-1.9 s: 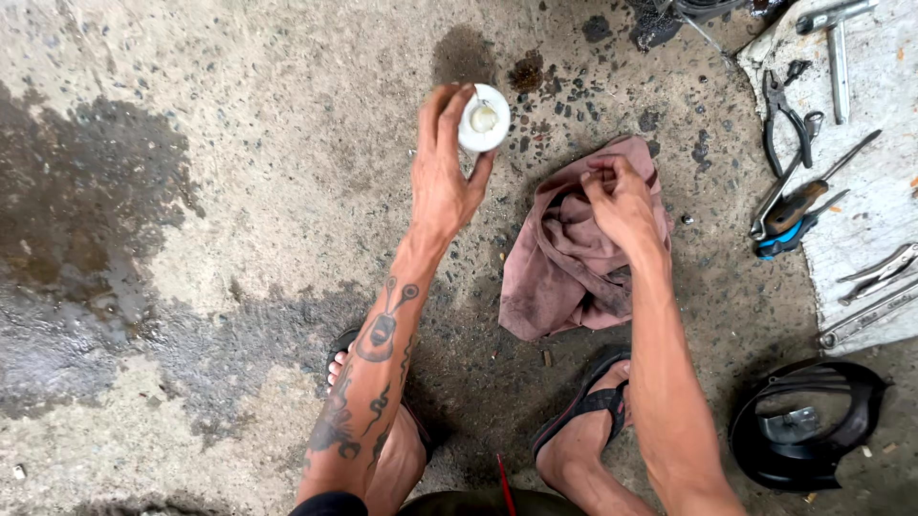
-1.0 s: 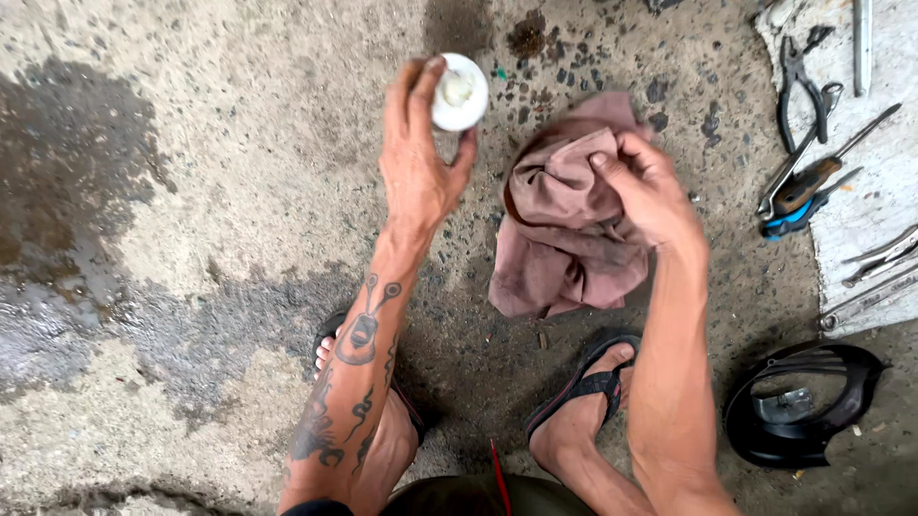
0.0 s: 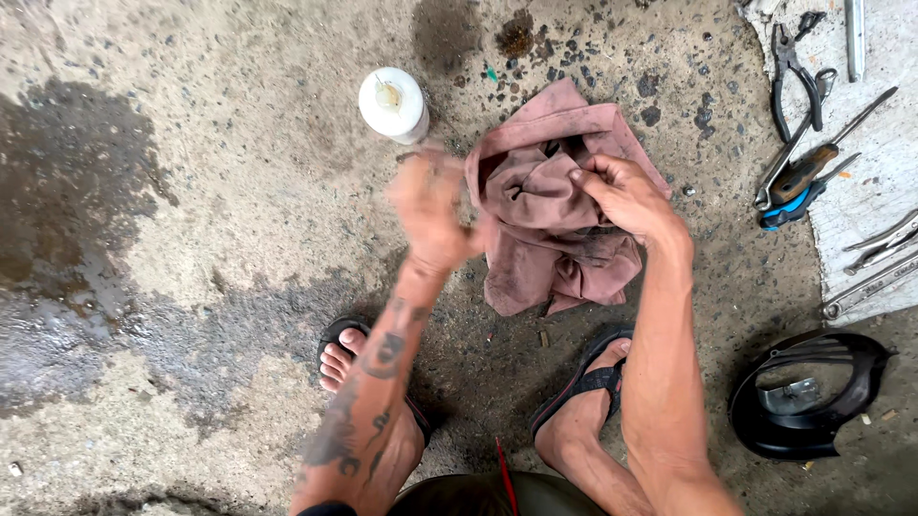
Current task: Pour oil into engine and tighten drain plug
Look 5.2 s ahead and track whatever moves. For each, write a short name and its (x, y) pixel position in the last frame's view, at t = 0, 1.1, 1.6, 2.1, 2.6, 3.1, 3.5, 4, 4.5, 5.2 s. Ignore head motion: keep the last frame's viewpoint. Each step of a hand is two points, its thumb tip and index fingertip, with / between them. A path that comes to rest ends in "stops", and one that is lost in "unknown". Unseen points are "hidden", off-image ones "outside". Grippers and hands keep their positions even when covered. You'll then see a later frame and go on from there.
white oil bottle with nozzle: (394, 106) (401, 107) (373, 67) (349, 63) (446, 65) (638, 139) (653, 112) (652, 89) (671, 72) (654, 62)
dirty pink rag: (559, 198) (547, 212) (549, 212) (547, 213) (548, 212) (551, 222) stops
left hand: (502, 196)/(477, 152) (449, 113)/(365, 87) (411, 67)/(323, 40) (407, 81)/(318, 44) (496, 92)/(408, 25) (677, 93)/(627, 104) (670, 44)/(638, 76) (666, 14)/(641, 55) (694, 8)/(631, 81) (669, 59)/(662, 104)
right hand: (580, 175)/(581, 186) (590, 187)/(590, 186) (582, 196)/(580, 193) (611, 203)/(604, 194) (615, 198)/(610, 191) (647, 175)/(652, 156) (637, 134)/(664, 127) (635, 100)/(663, 102) (720, 50)/(653, 92) (631, 94)/(679, 105)

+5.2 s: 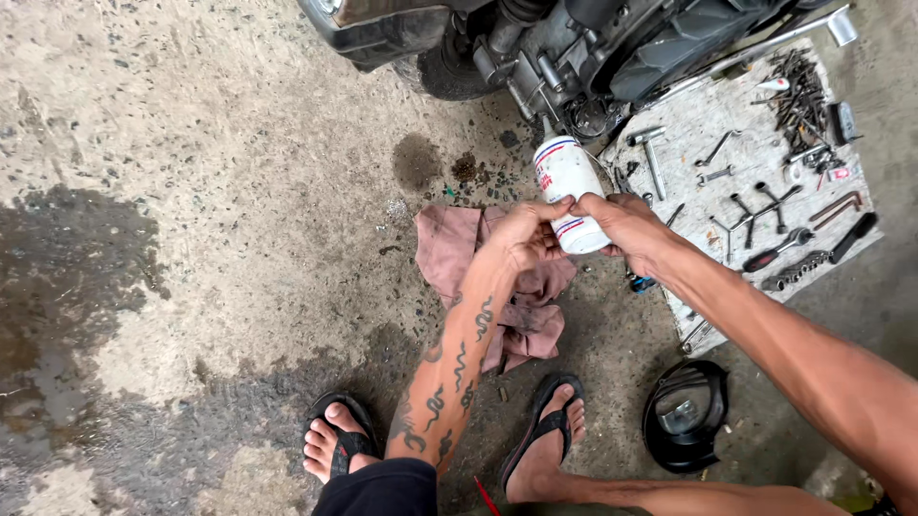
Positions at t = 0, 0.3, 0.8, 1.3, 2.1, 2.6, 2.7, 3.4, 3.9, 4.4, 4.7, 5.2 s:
white oil bottle with nozzle: (571, 193) (572, 192) (560, 198) (563, 205) (536, 238) (530, 239) (533, 235) (393, 210) (382, 220) stops
blue-handled screwdriver: (641, 281) (641, 281) (641, 281) (641, 281) (641, 281) (641, 281) (641, 281) (654, 272) (649, 269) (568, 226) (544, 190) (554, 184)
left hand: (576, 192)/(572, 214) (575, 195)/(574, 209) (582, 192)/(536, 190) (576, 191)/(555, 205) (556, 249)/(524, 224) (540, 261)/(508, 219) (543, 264)/(508, 218) (422, 218)/(369, 197) (416, 225)/(356, 206) (528, 241)/(519, 229) (544, 210)/(541, 188) (542, 205)/(544, 186)
right hand: (566, 209)/(585, 215) (580, 206)/(592, 202) (562, 222)/(563, 225) (574, 221)/(570, 227) (536, 268)/(528, 240) (517, 279)/(521, 244) (514, 277)/(520, 242) (657, 282)/(667, 289) (644, 279)/(644, 291) (579, 251)/(569, 255) (553, 216)/(549, 220) (556, 206)/(554, 210)

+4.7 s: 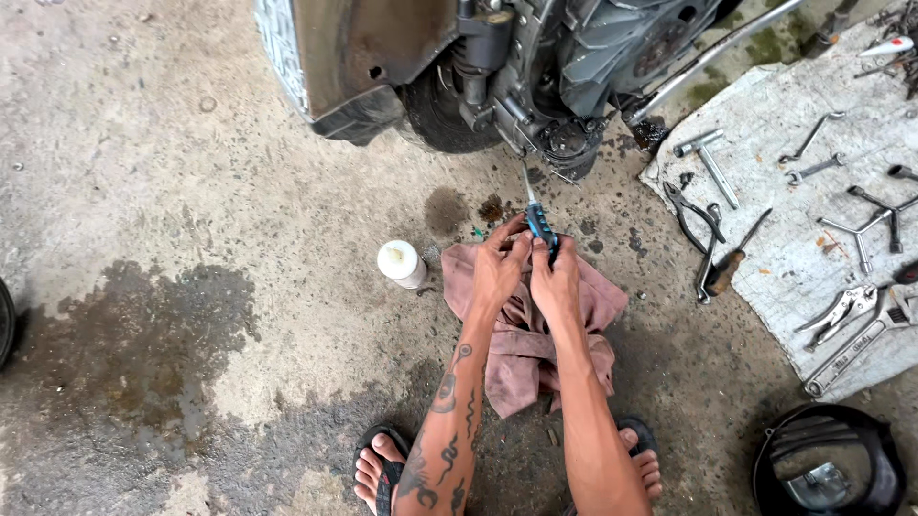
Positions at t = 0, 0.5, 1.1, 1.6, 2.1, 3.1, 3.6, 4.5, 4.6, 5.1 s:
white oil bottle with nozzle: (402, 264) (402, 264) (402, 264) (402, 264) (402, 264) (402, 264) (402, 264) (494, 241) (527, 242) (560, 221)
dirty pink rag: (528, 318) (528, 318) (528, 318) (528, 318) (528, 318) (556, 314) (519, 326) (509, 324) stops
blue-handled screwdriver: (536, 216) (538, 208) (551, 209) (545, 268) (582, 280) (758, 300) stops
left hand: (528, 234)/(526, 214) (525, 230)/(526, 212) (508, 228)/(513, 215) (504, 212)/(504, 199) (514, 215)/(519, 216) (540, 285)/(537, 298) (472, 281)/(453, 279) (501, 254)/(474, 233) (528, 242)/(511, 226) (519, 213)/(534, 236)
right hand: (543, 240)/(546, 244) (539, 229)/(544, 234) (541, 234)/(552, 236) (563, 277)/(552, 275) (605, 293)/(585, 288) (540, 296)/(544, 298) (504, 293)/(526, 288) (491, 281)/(512, 252) (516, 283)/(547, 267) (525, 273)/(580, 271)

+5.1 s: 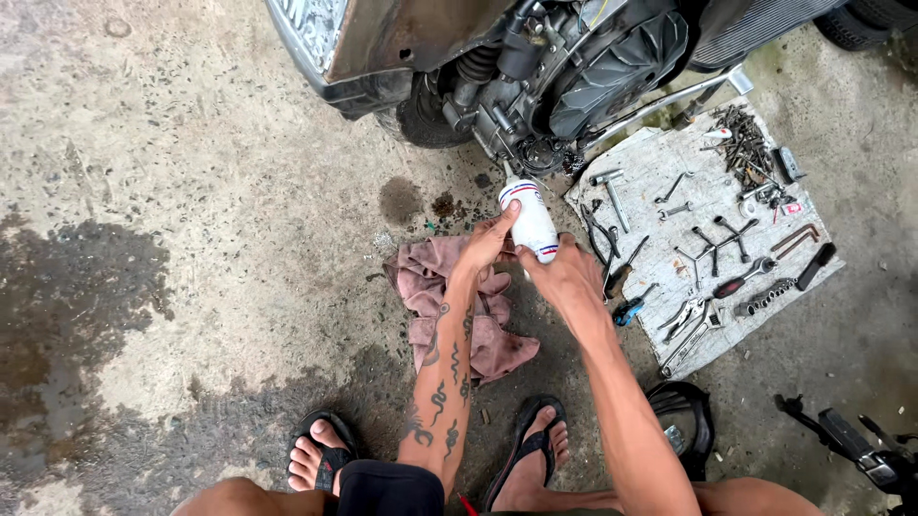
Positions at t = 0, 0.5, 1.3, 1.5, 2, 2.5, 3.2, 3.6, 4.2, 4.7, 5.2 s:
white oil bottle with nozzle: (529, 219) (523, 213) (513, 204) (519, 206) (517, 200) (512, 196) (518, 202) (515, 195) (540, 192) (524, 181) (535, 168)
left hand: (500, 207)/(503, 230) (509, 195)/(519, 221) (506, 226)/(510, 223) (515, 233)/(525, 227) (525, 229)/(532, 223) (513, 214)/(524, 219) (494, 212)/(489, 198) (527, 218)/(532, 158) (529, 208)/(563, 163) (515, 197)/(550, 157) (525, 188)/(554, 141)
right hand: (516, 256)/(552, 260) (505, 245)/(542, 246) (506, 254)/(541, 225) (510, 250)/(545, 224) (510, 231)/(537, 221) (491, 215)/(529, 214) (531, 236)/(520, 183) (530, 218)/(525, 160) (552, 206)/(561, 164) (539, 196)/(542, 160) (546, 190)/(552, 145)

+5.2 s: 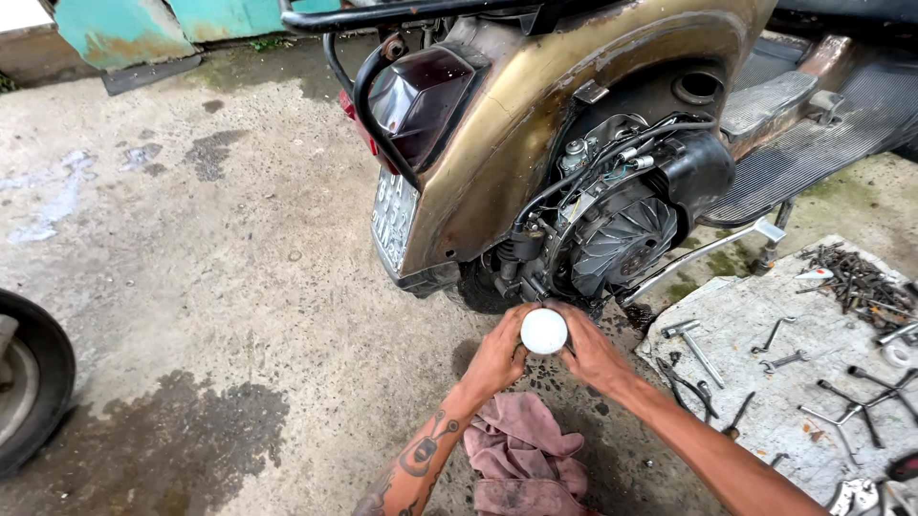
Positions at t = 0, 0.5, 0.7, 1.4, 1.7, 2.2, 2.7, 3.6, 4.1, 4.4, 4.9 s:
white oil bottle with nozzle: (544, 330) (541, 343) (547, 355) (547, 360) (536, 338) (543, 392) (550, 387) (555, 374) (557, 368) (556, 361) (557, 355)
left hand: (527, 346)/(537, 309) (527, 359)/(542, 319) (526, 374)/(547, 337) (532, 365)/(543, 347) (539, 359)/(518, 327) (554, 424)/(527, 392) (545, 416)/(543, 401) (544, 391)/(565, 381) (544, 388)/(563, 375) (551, 389)/(564, 374) (561, 376)/(564, 367)
right hand: (555, 347)/(548, 311) (549, 356)/(546, 320) (553, 365)/(549, 337) (550, 362)/(549, 346) (562, 344)/(566, 321) (540, 424)/(549, 375) (560, 395)/(551, 384) (569, 382)/(555, 369) (563, 387)/(556, 363) (564, 375)/(554, 356) (560, 369)/(557, 356)

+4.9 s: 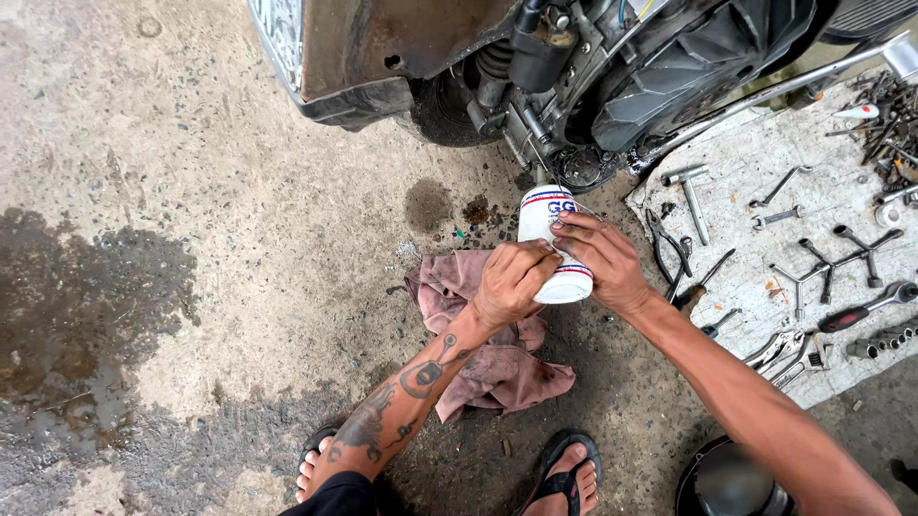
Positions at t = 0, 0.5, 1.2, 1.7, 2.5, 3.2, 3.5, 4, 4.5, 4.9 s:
white oil bottle with nozzle: (555, 242) (552, 254) (554, 248) (569, 264) (567, 264) (564, 248) (560, 245) (564, 251) (556, 260) (556, 248)
left hand: (557, 278)/(561, 260) (535, 275)/(554, 260) (543, 268)/(547, 249) (523, 304)/(573, 249) (532, 293)/(579, 241) (529, 259)/(579, 222) (528, 249)/(573, 230) (536, 275)/(561, 238) (522, 295)/(568, 234) (517, 260)/(568, 228)
right hand: (555, 262)/(553, 242) (560, 270)/(556, 248) (541, 264)/(579, 234) (540, 292)/(590, 239) (541, 286)/(583, 224) (552, 247)/(574, 209) (550, 239)/(563, 220) (546, 262)/(601, 233) (532, 269)/(575, 224) (536, 254)/(566, 210)

